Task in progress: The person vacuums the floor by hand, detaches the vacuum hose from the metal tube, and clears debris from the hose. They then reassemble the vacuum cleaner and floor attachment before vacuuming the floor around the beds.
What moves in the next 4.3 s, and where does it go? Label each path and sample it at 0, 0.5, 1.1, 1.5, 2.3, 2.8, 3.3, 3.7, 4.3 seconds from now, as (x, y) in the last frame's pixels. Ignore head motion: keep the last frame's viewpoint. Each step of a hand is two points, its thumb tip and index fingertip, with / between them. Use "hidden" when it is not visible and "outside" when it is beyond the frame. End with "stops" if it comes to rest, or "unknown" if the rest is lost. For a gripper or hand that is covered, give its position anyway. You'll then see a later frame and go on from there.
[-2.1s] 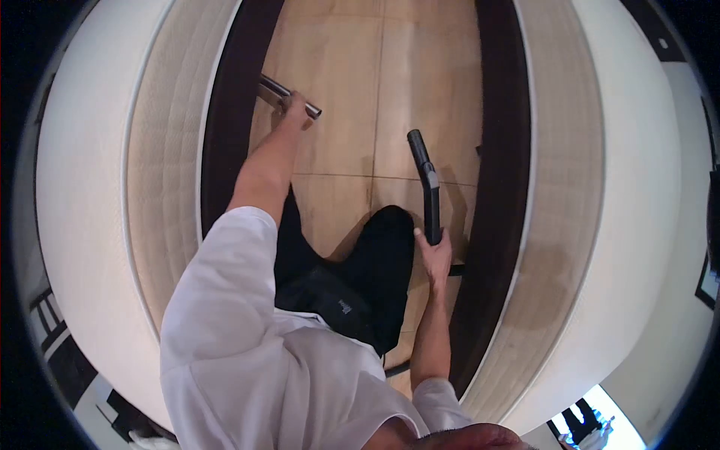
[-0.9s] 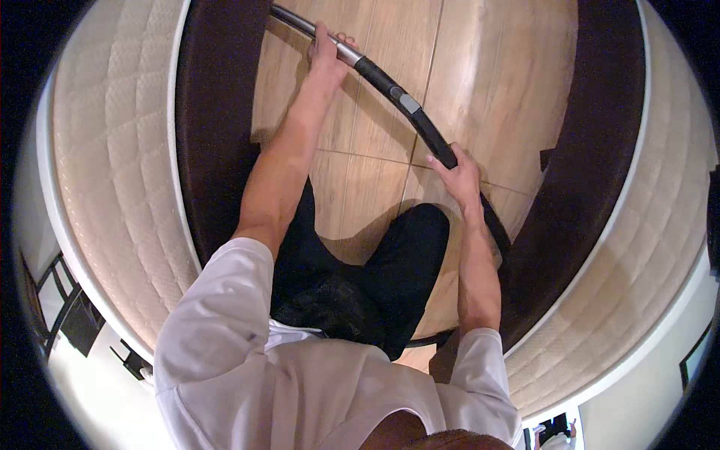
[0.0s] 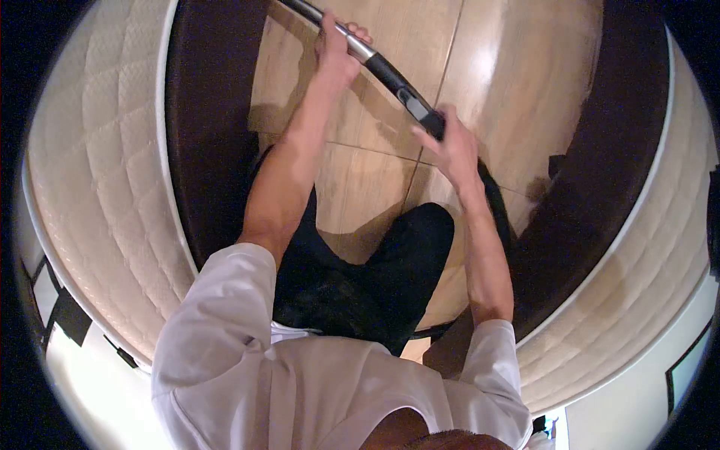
metal vacuum tube: (312, 13) (293, 36) (374, 8) outside (362, 14) (385, 45) (393, 74) (359, 88) (359, 88)
black vacuum hose with handle: (494, 197) (475, 177) (530, 178) (498, 125) (512, 220) (506, 224) (514, 204) (485, 226) (350, 331)
left hand: (324, 10)/(338, 24) (350, 59)/(346, 43) (355, 75)/(345, 48) (355, 66)/(345, 40) (341, 58)/(340, 35) (355, 64)/(345, 39) (361, 113)/(357, 93) (260, 397)/(254, 383) (320, 430)/(325, 427)
right hand: (413, 124)/(435, 111) (353, 89)/(364, 88) (448, 83)/(456, 79) (342, 6)/(364, 9) (427, 176)/(443, 169) (434, 180)/(452, 172) (429, 176)/(451, 173) (360, 261)/(375, 244) (261, 399)/(271, 397)

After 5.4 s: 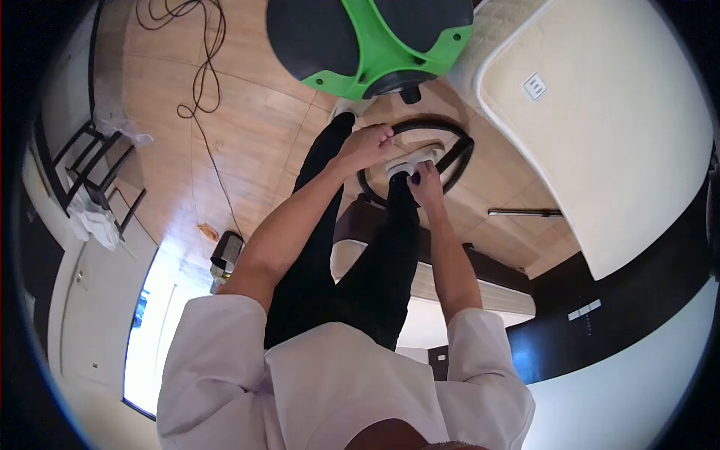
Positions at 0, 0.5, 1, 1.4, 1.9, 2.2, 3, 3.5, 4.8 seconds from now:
green and black vacuum cleaner: (371, 39) (371, 39) (371, 39) (371, 39) (376, 14) (377, 15) outside (323, 6) (345, 21)
left hand: (391, 136)/(389, 131) (377, 114)/(374, 110) (391, 146)/(390, 138) (277, 37)/(272, 23) (267, 10)/(271, 2) outside outside outside (302, 85)/(278, 86)
right hand: (406, 174)/(416, 166) (453, 111)/(446, 119) (406, 136)/(403, 136) (424, 127)/(423, 127) outside outside (441, 37)/(440, 30) (374, 66)/(365, 60) (369, 9)/outside

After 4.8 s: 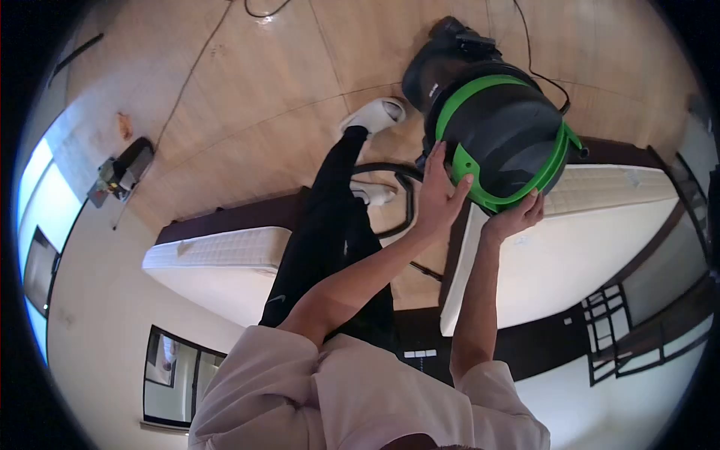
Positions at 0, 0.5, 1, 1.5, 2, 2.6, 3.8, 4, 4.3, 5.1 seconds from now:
black vacuum hose with handle: (394, 231) (394, 231) (394, 231) (394, 231) (374, 243) (382, 237) (391, 249) (384, 241) (385, 238) (382, 251)
green and black vacuum cleaner: (489, 129) (492, 129) (496, 134) (509, 178) (489, 133) (483, 139) (488, 141) (483, 148) (482, 143) (500, 137)
black and grey hose connector: (427, 155) (427, 155) (427, 155) (427, 155) (427, 155) (427, 155) (427, 155) (427, 155) (458, 142) (443, 220)
left hand: (467, 173)/(440, 140) (469, 190)/(448, 162) (468, 188)/(450, 171) (536, 213)/(567, 204) (543, 188)/(559, 175) (553, 188)/(568, 183) (552, 192)/(563, 193) (545, 201)/(558, 199) (547, 198)/(559, 196) (568, 196)/(587, 181)
right hand: (534, 189)/(536, 183) (534, 192)/(537, 187) (527, 185)/(537, 182) (505, 238)/(512, 226) (434, 179)/(424, 179) (424, 213)/(429, 208) (444, 184)/(434, 173) (438, 174)/(445, 169) (446, 157)/(447, 156) (433, 225)/(436, 224)

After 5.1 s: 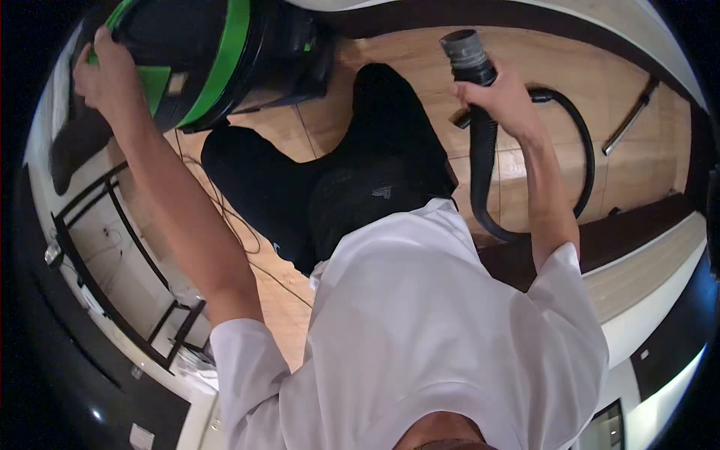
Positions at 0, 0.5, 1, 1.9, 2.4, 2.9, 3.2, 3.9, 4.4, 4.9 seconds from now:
black vacuum hose with handle: (489, 225) (582, 223) (548, 243) (550, 264) (559, 267) (559, 256) (553, 258) (554, 252) (557, 248) (554, 241)
black and grey hose connector: (469, 58) (431, 132) (439, 124) (392, 117) (395, 146) (400, 158) (386, 174) (400, 169) (392, 184) (397, 167)
left hand: (107, 27)/(92, 40) (120, 35)/(97, 38) (452, 150)/(430, 105) (374, 90)/(390, 78) (385, 145)/(397, 98) (399, 167)/(402, 98) (380, 165)/(393, 109) (376, 161)/(394, 134) (368, 203)/(377, 172) (378, 175)/(409, 133)
right hand: (452, 88)/(463, 78) (409, 150)/(426, 113) (414, 144)/(452, 101) (422, 149)/(441, 128) (393, 182)/(415, 129) (396, 186)/(410, 143) (399, 192)/(412, 157) (412, 193)/(425, 163) (413, 211)/(428, 192) (422, 187)/(430, 166)

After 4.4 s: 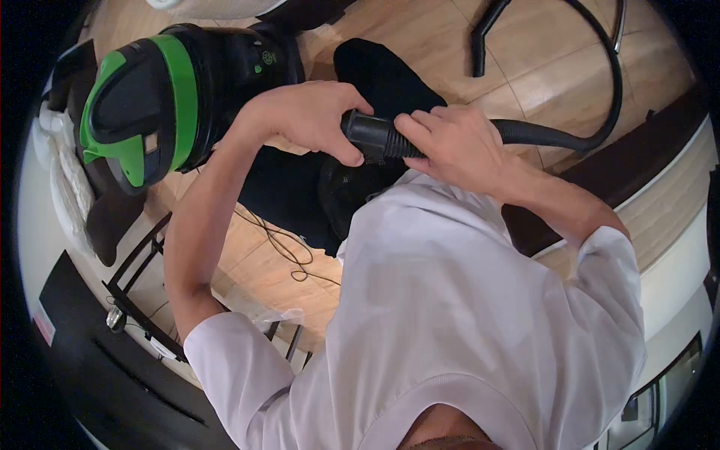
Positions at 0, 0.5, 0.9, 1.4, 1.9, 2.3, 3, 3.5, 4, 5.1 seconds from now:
black vacuum hose with handle: (592, 142) (584, 135) (585, 117) (593, 130) (596, 134) (592, 130) (582, 121) (578, 124) (584, 129) (591, 115)
black and grey hose connector: (366, 133) (361, 112) (372, 91) (375, 99) (377, 117) (356, 167) (365, 116) (357, 109) (363, 117) (397, 104)
left hand: (352, 163)/(358, 131) (356, 132)/(370, 79) (376, 110)/(388, 55) (375, 135)/(394, 67) (384, 140)/(389, 93) (381, 146)/(400, 166) (364, 113)/(360, 85) (339, 43)/(360, 62) (362, 90)/(366, 122) (372, 99)/(389, 73)
right hand: (411, 157)/(415, 129) (410, 128)/(411, 104) (415, 117)/(420, 102) (439, 119)/(440, 91) (450, 127)/(448, 97) (433, 154)/(428, 126) (412, 148)/(412, 104) (400, 141)/(407, 104) (410, 142)/(409, 98) (438, 131)/(431, 99)

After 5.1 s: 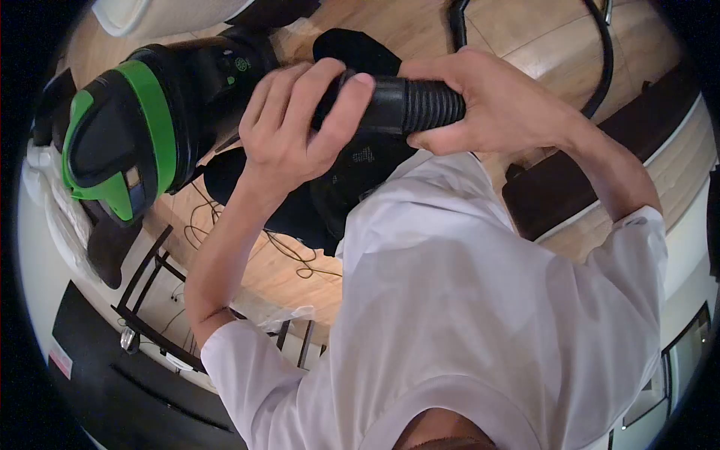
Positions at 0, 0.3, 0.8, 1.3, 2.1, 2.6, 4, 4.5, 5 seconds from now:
black vacuum hose with handle: (594, 103) (605, 118) (604, 116) (619, 102) (602, 106) (603, 108) (595, 108) (591, 107) (589, 85)
black and grey hose connector: (377, 105) (371, 110) (406, 77) (408, 86) (383, 73) (405, 83) (394, 78) (395, 77) (260, 43)
left hand: (350, 100)/(363, 73) (359, 182)/(384, 115) (373, 89)/(391, 30) (375, 85)/(388, 42) (370, 87)/(368, 39) (369, 91)/(371, 48) (369, 59)/(372, 50) (370, 89)/(372, 53) (67, 134)/(55, 133)
right hand: (425, 131)/(414, 94) (431, 124)/(423, 89) (439, 106)/(434, 64) (437, 115)/(432, 84) (418, 94)/(421, 64) (428, 113)/(427, 85) (426, 93)/(419, 64) (417, 92)/(412, 55) (289, 61)/(289, 19)

